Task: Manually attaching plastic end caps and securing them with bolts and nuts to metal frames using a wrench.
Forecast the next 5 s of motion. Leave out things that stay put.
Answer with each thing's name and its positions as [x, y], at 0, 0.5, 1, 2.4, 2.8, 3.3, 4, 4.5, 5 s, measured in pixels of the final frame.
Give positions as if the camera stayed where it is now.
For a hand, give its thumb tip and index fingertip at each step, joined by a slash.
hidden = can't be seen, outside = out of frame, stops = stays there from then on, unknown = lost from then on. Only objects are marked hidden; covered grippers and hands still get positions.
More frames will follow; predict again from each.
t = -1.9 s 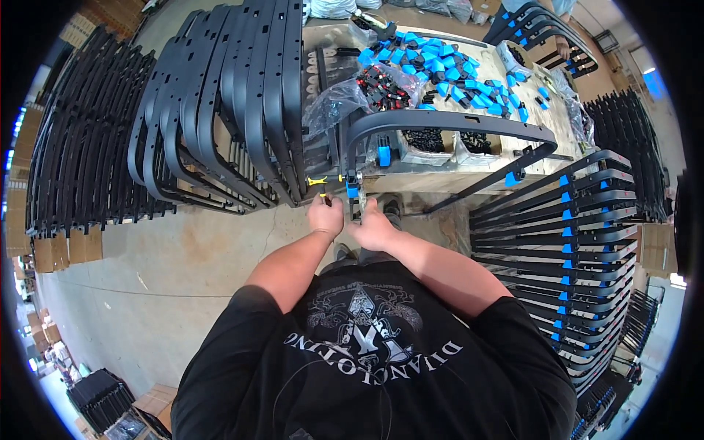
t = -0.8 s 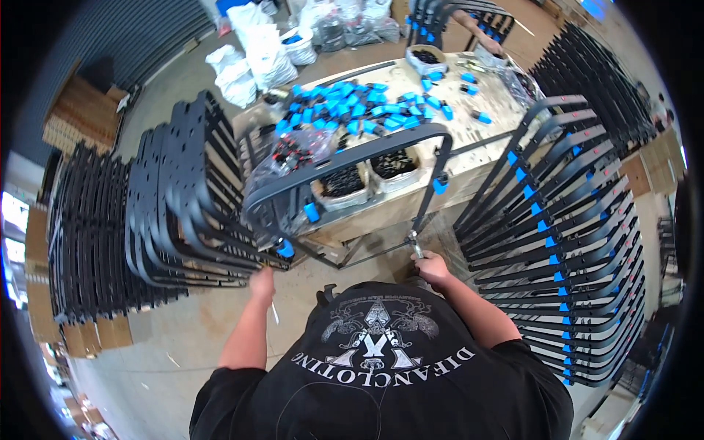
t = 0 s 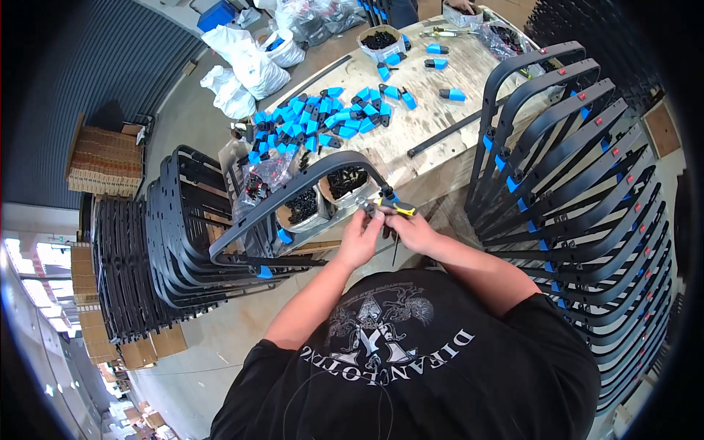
silver ratchet wrench: [372, 210] [370, 233] [384, 225] [401, 230] [405, 228] [398, 225] [395, 217] [395, 217] [399, 226]
yellow and black T-handle hex key: [398, 212] [421, 185] [407, 186] [413, 187] stops
left hand: [381, 217]/[378, 208] [376, 211]/[373, 206] [388, 206]/[389, 202] [404, 219]/[404, 220] [407, 216]/[412, 220] [401, 210]/[407, 214] [405, 215]/[408, 220] [401, 222]/[393, 213] [401, 224]/[398, 224]
right hand: [390, 217]/[378, 208] [411, 184]/[413, 182] [409, 173]/[406, 178] [410, 175]/[414, 183] [406, 180]/[418, 181] stops

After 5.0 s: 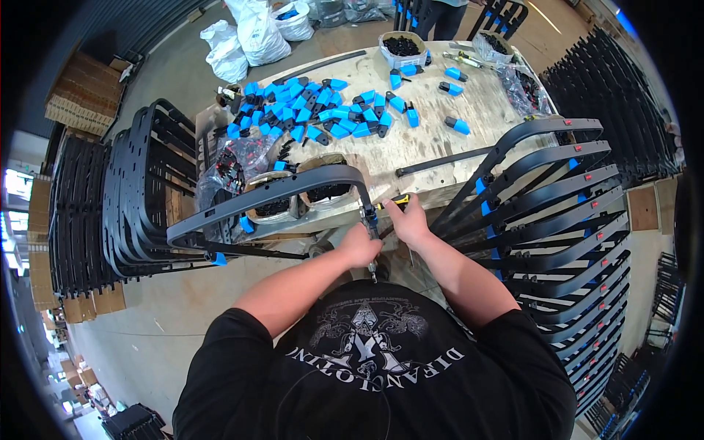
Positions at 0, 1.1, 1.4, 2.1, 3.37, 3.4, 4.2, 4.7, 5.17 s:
silver ratchet wrench: [370, 244] [370, 240] [371, 241] [288, 252] hidden hidden hidden hidden hidden
yellow and black T-handle hex key: [398, 203] [397, 205] [398, 207] [397, 212] [319, 253] [308, 249] [264, 213] stops
left hand: [373, 243]/[369, 242] [377, 237]/[365, 233] [378, 235]/[366, 232] [292, 244]/[292, 249] [232, 279]/[233, 276] [231, 275]/[233, 273] [228, 246]/[219, 247] [230, 252]/[225, 247] [231, 266]/[224, 274]
right hand: [385, 203]/[401, 203] [383, 230]/[392, 226] [391, 245]/[401, 241] [384, 226]/[406, 194] [328, 248]/[326, 239] [310, 237]/[306, 227] [375, 220]/[394, 216] [374, 229]/[390, 233] [378, 222]/[392, 222]

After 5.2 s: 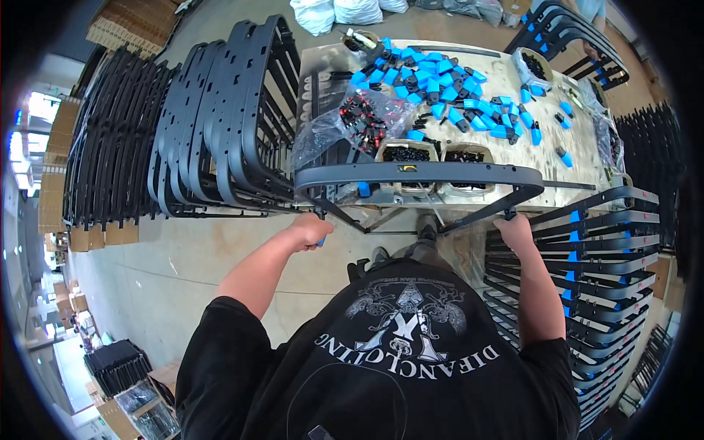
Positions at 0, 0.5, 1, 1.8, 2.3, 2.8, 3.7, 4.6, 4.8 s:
black U-shaped metal frame with blue caps: [420, 172] [422, 177] [420, 174] [420, 169] [421, 156] stops
silver ratchet wrench: hidden [388, 207] [388, 207] [388, 207] [397, 201] [410, 222] [502, 247] [532, 250] [533, 248]
yellow and black T-handle hex key: [408, 169] [408, 169] [408, 169] [408, 169] [425, 192] [489, 234] [527, 215] stops
left hand: [332, 230]/[322, 238] [335, 210]/[319, 205] [334, 214]/[330, 203] [330, 212]/[319, 206] [398, 185]/[399, 195] [413, 234]/[412, 225] [492, 228]/[477, 205] [504, 235]/[500, 223] [503, 234]/[498, 222]
right hand: [498, 223]/[505, 226] [498, 220]/[507, 216] [496, 223]/[505, 218] [493, 208]/[502, 216] [420, 201]/[418, 206] [470, 241]/[472, 245] [520, 202]/[511, 205] stops

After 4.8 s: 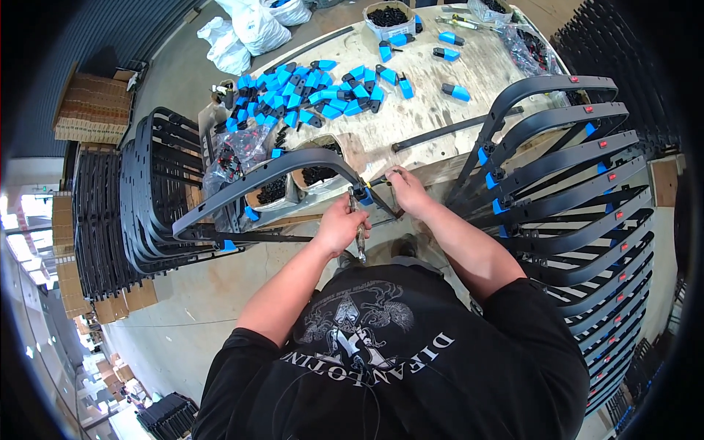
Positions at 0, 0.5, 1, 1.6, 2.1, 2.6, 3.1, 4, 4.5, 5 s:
black U-shaped metal frame with blue caps: [259, 176] [259, 176] [259, 176] [259, 176] [259, 176] [259, 176] [288, 164] [257, 181] [263, 181] [220, 199]
silver ratchet wrench: [356, 225] [356, 229] [361, 220] [336, 228] [288, 226] [265, 205] stops
yellow and black T-handle hex key: [384, 180] [385, 180] [387, 179] [387, 178] [344, 215] [276, 184] stops
left hand: [366, 214]/[364, 201] [364, 215]/[361, 203] [366, 215]/[360, 214] [344, 221]/[336, 223] [293, 225]/[295, 218] [269, 254]/[275, 255] [185, 213]/[175, 199] [202, 203]/[201, 201] [201, 203]/[201, 202] [196, 204]/[196, 200]
right hand: [389, 172]/[387, 176] [385, 175]/[383, 180] [385, 174]/[386, 191] [391, 167]/[384, 182] [346, 229]/[349, 216] [309, 231]/[320, 214] [370, 186]/[394, 178] [369, 196]/[386, 183] [368, 194]/[376, 172] [371, 178]/[396, 166]

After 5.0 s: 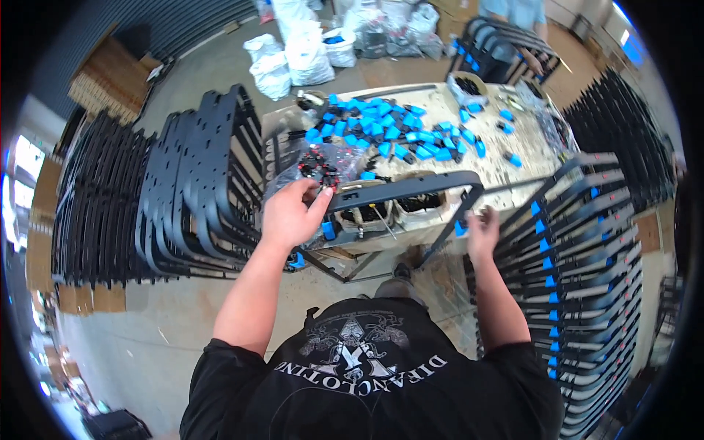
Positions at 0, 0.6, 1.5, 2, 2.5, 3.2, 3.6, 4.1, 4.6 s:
black U-shaped metal frame with blue caps: [380, 192] [369, 195] [369, 195] [369, 195] [369, 195] [369, 195] [380, 197] [387, 298] [437, 387]
small red and black clip: hidden hidden [311, 151] [342, 190] [351, 192] [351, 193] [361, 197] [364, 289] [392, 386]
clear plastic bag of red and black clips: [319, 168] [323, 170] [324, 171] [319, 170] [321, 171] [319, 173] [330, 165] [310, 184] [310, 184]
left hand: [327, 191]/[316, 189] [278, 183]/[280, 179] [310, 158]/[312, 151] [340, 200]/[343, 184] [348, 203]/[349, 189] [347, 216]/[350, 192] [325, 216]/[308, 205] [325, 286]/[318, 276] [336, 354]/[330, 354]
right hand: [471, 214]/[486, 207] [369, 139]/[375, 134] [367, 150]/[371, 145] [368, 149]/[371, 144] [368, 148]/[372, 143] [369, 147]/[373, 145] [390, 146]/[398, 143] [398, 241]/[407, 230] [486, 403]/[495, 388]

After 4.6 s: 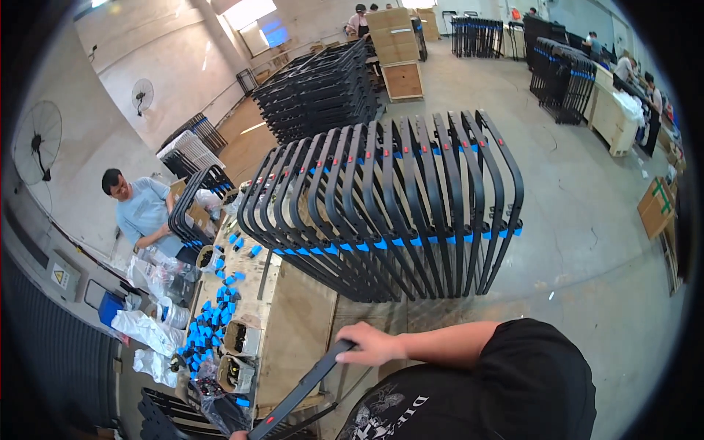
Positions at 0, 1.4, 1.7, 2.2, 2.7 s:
black U-shaped metal frame with blue caps: [297, 394] [618, 276] [617, 227] [577, 186] [538, 165]
small red and black clip: [271, 419] [609, 278] [609, 231] [572, 194] [542, 168]
left hand: [257, 437]/[252, 439] [568, 286]/[566, 279] [570, 243]/[567, 234] [555, 225]/[539, 219] [551, 202]/[543, 213]
right hand: [341, 359]/[342, 345] [667, 253]/[661, 266] [668, 204]/[660, 215] [610, 132]/[608, 144] [524, 107]/[531, 117]

